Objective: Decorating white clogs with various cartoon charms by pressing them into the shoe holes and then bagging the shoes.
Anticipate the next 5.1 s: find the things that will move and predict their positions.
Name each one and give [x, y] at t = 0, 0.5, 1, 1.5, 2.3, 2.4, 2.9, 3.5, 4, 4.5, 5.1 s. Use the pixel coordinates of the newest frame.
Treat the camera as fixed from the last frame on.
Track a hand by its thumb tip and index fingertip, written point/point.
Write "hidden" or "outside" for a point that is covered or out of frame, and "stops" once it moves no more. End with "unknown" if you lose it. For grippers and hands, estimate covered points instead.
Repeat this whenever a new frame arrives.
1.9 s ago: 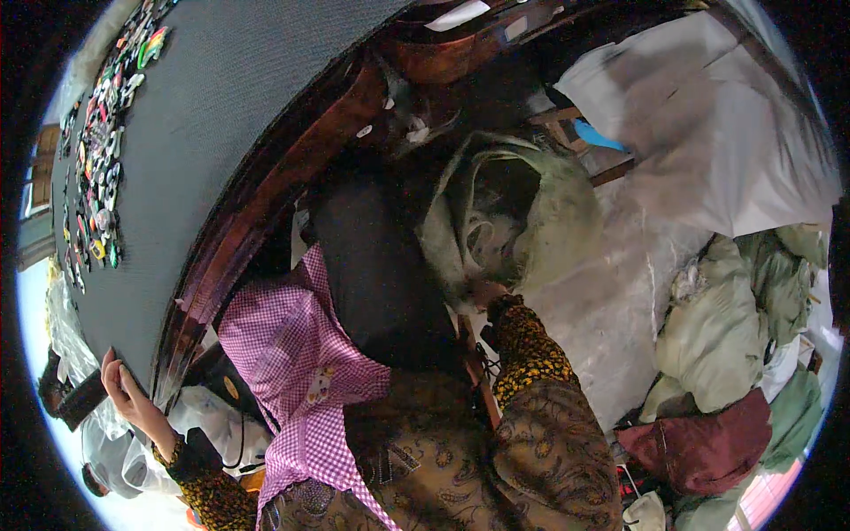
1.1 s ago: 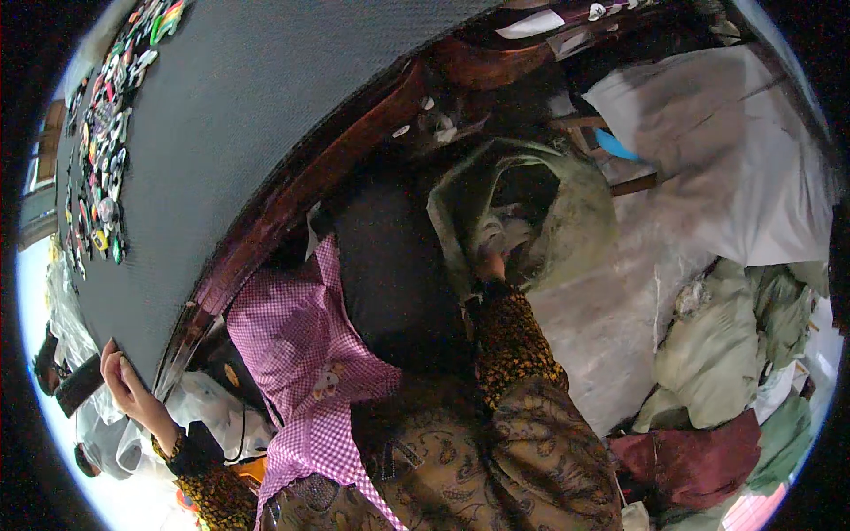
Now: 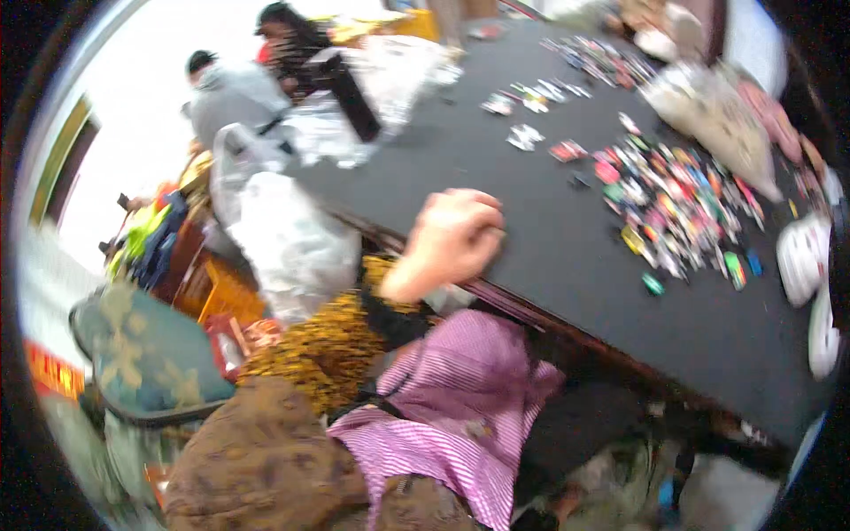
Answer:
white clog with rainbow charm: hidden hidden hidden [807, 201] [517, 122] [524, 122] [578, 137] [564, 142] [565, 141] [571, 139] [617, 180]
white clog with blue, yellow and purple charms: hidden hidden hidden [707, 326] [534, 225] [544, 225] [554, 226] [536, 230] [542, 232] [548, 220] [623, 332]
clear plastic shoe bag: hidden hidden hidden [787, 244] [537, 190] [533, 195] [583, 208] [554, 207] [564, 212] [574, 202] [475, 166]
left hand: [492, 232]/[494, 226] [500, 233]/[499, 224] [518, 233]/[515, 228] [513, 349]/[542, 237] [471, 197]/[465, 141] [489, 234]/[482, 165] [472, 243]/[469, 169] [467, 238]/[466, 168] [461, 234]/[462, 163] [444, 218]/[453, 154] [363, 121]/[374, 113]
right hand: [524, 395]/[528, 390] [638, 477]/[647, 478] unknown

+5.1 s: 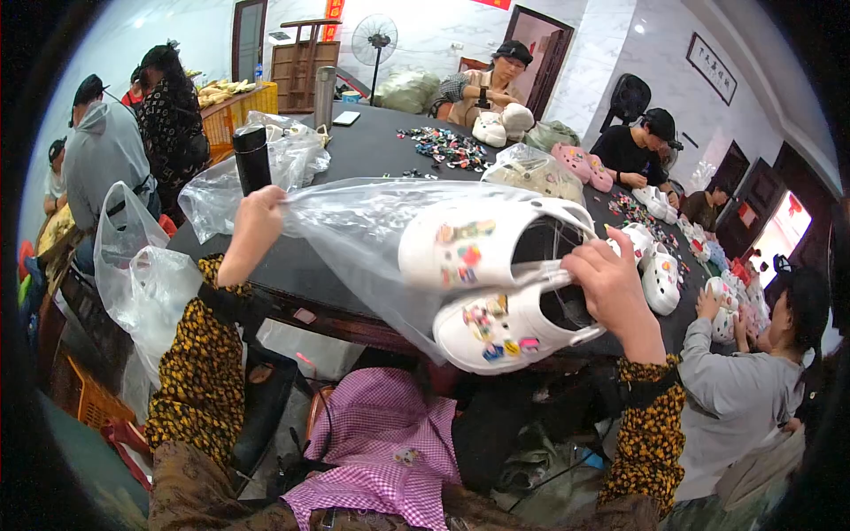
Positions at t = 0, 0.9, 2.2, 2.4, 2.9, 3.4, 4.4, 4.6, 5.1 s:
white clog with rainbow charm: [491, 243] [533, 211] [505, 233] [508, 270] [486, 310] [483, 310] [461, 292] [467, 296] [461, 303]
white clog with blue, yellow and purple charms: [515, 325] [513, 276] [437, 266] [424, 275] [421, 264] [423, 262] [442, 229] stops
clear plastic shoe bag: [379, 246] [366, 237] [339, 213] stops
pink and blue cartoon charm: [469, 255] hidden hidden hidden [519, 275] [516, 276] [501, 266] [504, 272] [491, 280]
green rectangular cartoon charm: [467, 230] hidden hidden hidden [533, 291] [529, 292] [509, 284] [512, 290] [501, 295]
round red, green and white charm: hidden hidden hidden hidden hidden hidden [513, 258] [515, 264] [499, 272]
left hand: [274, 205]/[282, 198] [353, 269]/[353, 235] [427, 284]/[423, 283] [404, 281]/[399, 258] [421, 253]/[418, 239] [446, 276]/[410, 273] [435, 256]/[433, 238] [440, 268]/[437, 233] [434, 266]/[427, 251]
right hand: [583, 274]/[569, 263] [567, 264]/[567, 252] [483, 261]/[483, 246] [443, 295]/[443, 284] [421, 309]/[423, 274] [439, 351]/[439, 326] [543, 282]/[540, 269] [542, 260]/[536, 251] [539, 224]/[528, 221]

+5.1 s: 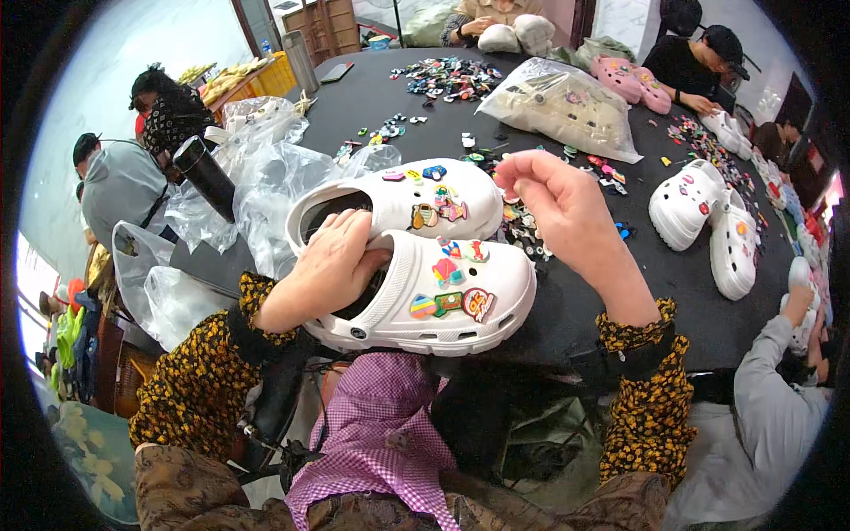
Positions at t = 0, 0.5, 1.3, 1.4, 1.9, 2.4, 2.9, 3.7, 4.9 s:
white clog with rainbow charm: [422, 297] [418, 255] [371, 250] stops
white clog with blue, yellow and purple charms: [398, 206] [424, 172] [378, 168] stops
pink and blue cartoon charm: [448, 273] [427, 233] [390, 241] stops
green rectangular cartoon charm: [449, 303] [416, 261] [382, 269] stops
round red, green and white charm: [477, 251] [467, 234] hidden hidden hidden hidden hidden hidden [522, 230]
left hand: [380, 253]/[366, 237] [385, 203]/[390, 178] [209, 343]/[208, 330] [210, 364]/[210, 355] [297, 455]/[303, 469] [374, 437]/[369, 440] [311, 456]/[311, 456] [308, 444]/[312, 451] [300, 372]/[308, 389]
right hand: [519, 182]/[504, 176] [488, 137]/[475, 132] [564, 133]/[550, 124] [569, 137]/[555, 132] [580, 135]/[567, 132] [522, 153]/[514, 147] [527, 162]/[522, 157] [528, 159]/[522, 154] [535, 138]/[521, 127]

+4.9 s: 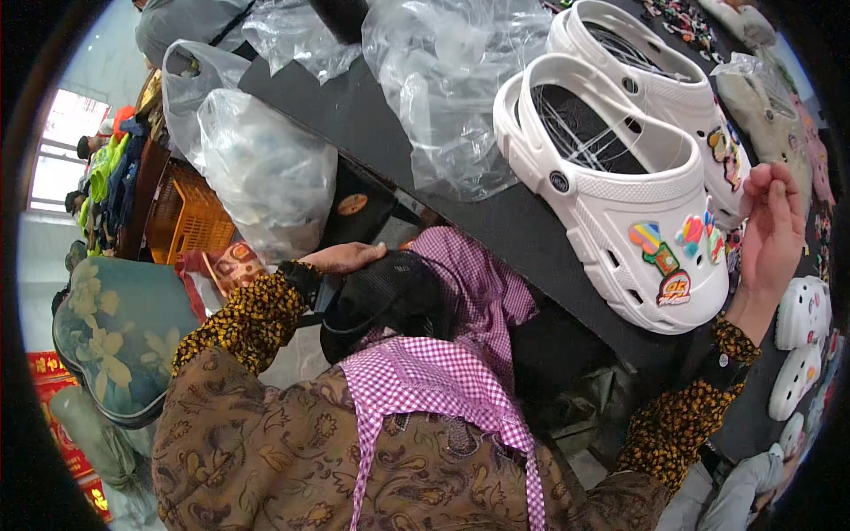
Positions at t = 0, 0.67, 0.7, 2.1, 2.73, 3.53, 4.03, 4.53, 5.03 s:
left hand: [386, 247]/[384, 263] [362, 294]/[370, 288] [367, 295]/[372, 286] [351, 302]/[361, 293] [400, 308]/[417, 281] [328, 203]/[341, 210] [383, 320]/[384, 297] [384, 310]/[381, 298] [386, 292]/[382, 286]
right hand: [777, 187]/[769, 161] [798, 209]/[791, 186] [800, 213]/[792, 190] [802, 212]/[795, 191] [799, 210]/[793, 187] [796, 206]/[788, 183] [832, 247]/[825, 219] [483, 311]/[476, 296] [422, 305]/[420, 295]

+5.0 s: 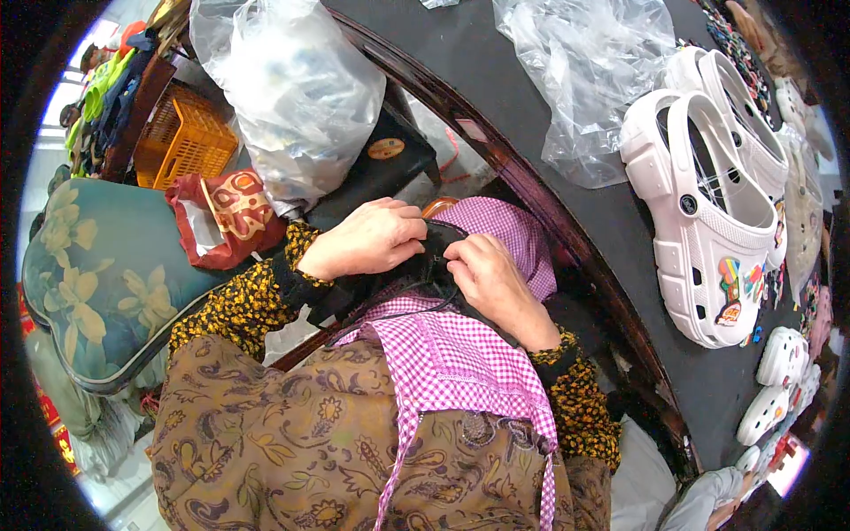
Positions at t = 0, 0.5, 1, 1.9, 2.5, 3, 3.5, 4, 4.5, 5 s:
white clog with rainbow charm: [699, 220] [699, 220] [699, 220] [699, 220] [699, 220] [699, 220] [699, 220] [717, 251] [726, 211] [730, 204]
pink and blue cartoon charm: [753, 280] [753, 280] [753, 280] [753, 280] [753, 280] [753, 280] [753, 280] [751, 286] [768, 235] hidden
green rectangular cartoon charm: [732, 289] [732, 289] [732, 289] [732, 289] [732, 289] [732, 289] [732, 289] [728, 300] [754, 256] [756, 255]
left hand: [414, 248]/[412, 240] [417, 253]/[414, 244] [408, 251]/[410, 244] [418, 329]/[415, 320] [419, 293]/[420, 278] [413, 271]/[415, 265] [639, 188]/[645, 170] [738, 252]/[692, 209] [758, 192]/[741, 192] [765, 186]/[742, 195]
right hand: [452, 269]/[453, 258] [447, 270]/[448, 259] [450, 282]/[447, 281] [448, 290]/[446, 288] [442, 290]/[442, 285] [446, 300]/[446, 296] [553, 381]/[554, 362] unknown

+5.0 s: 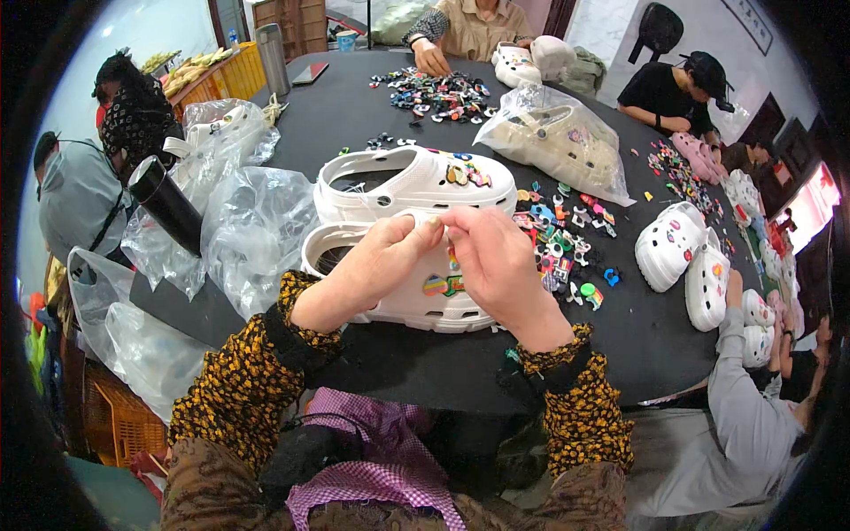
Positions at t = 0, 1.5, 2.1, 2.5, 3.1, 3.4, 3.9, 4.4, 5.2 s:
left hand: [436, 221]/[441, 242] [437, 240]/[446, 260] [434, 224]/[439, 252] [432, 226]/[438, 245] [432, 219]/[439, 247] [433, 234]/[440, 253] [436, 246]/[443, 261] [436, 248]/[439, 261] [407, 198]/[390, 159]
right hand: [455, 232]/[449, 219] [493, 211]/[493, 198] [439, 274]/[436, 247] [434, 265]/[435, 251] [428, 295]/[417, 275] [511, 196]/[510, 192] [474, 225]/[477, 214] [467, 247]/[461, 223] [525, 204]/[523, 200]

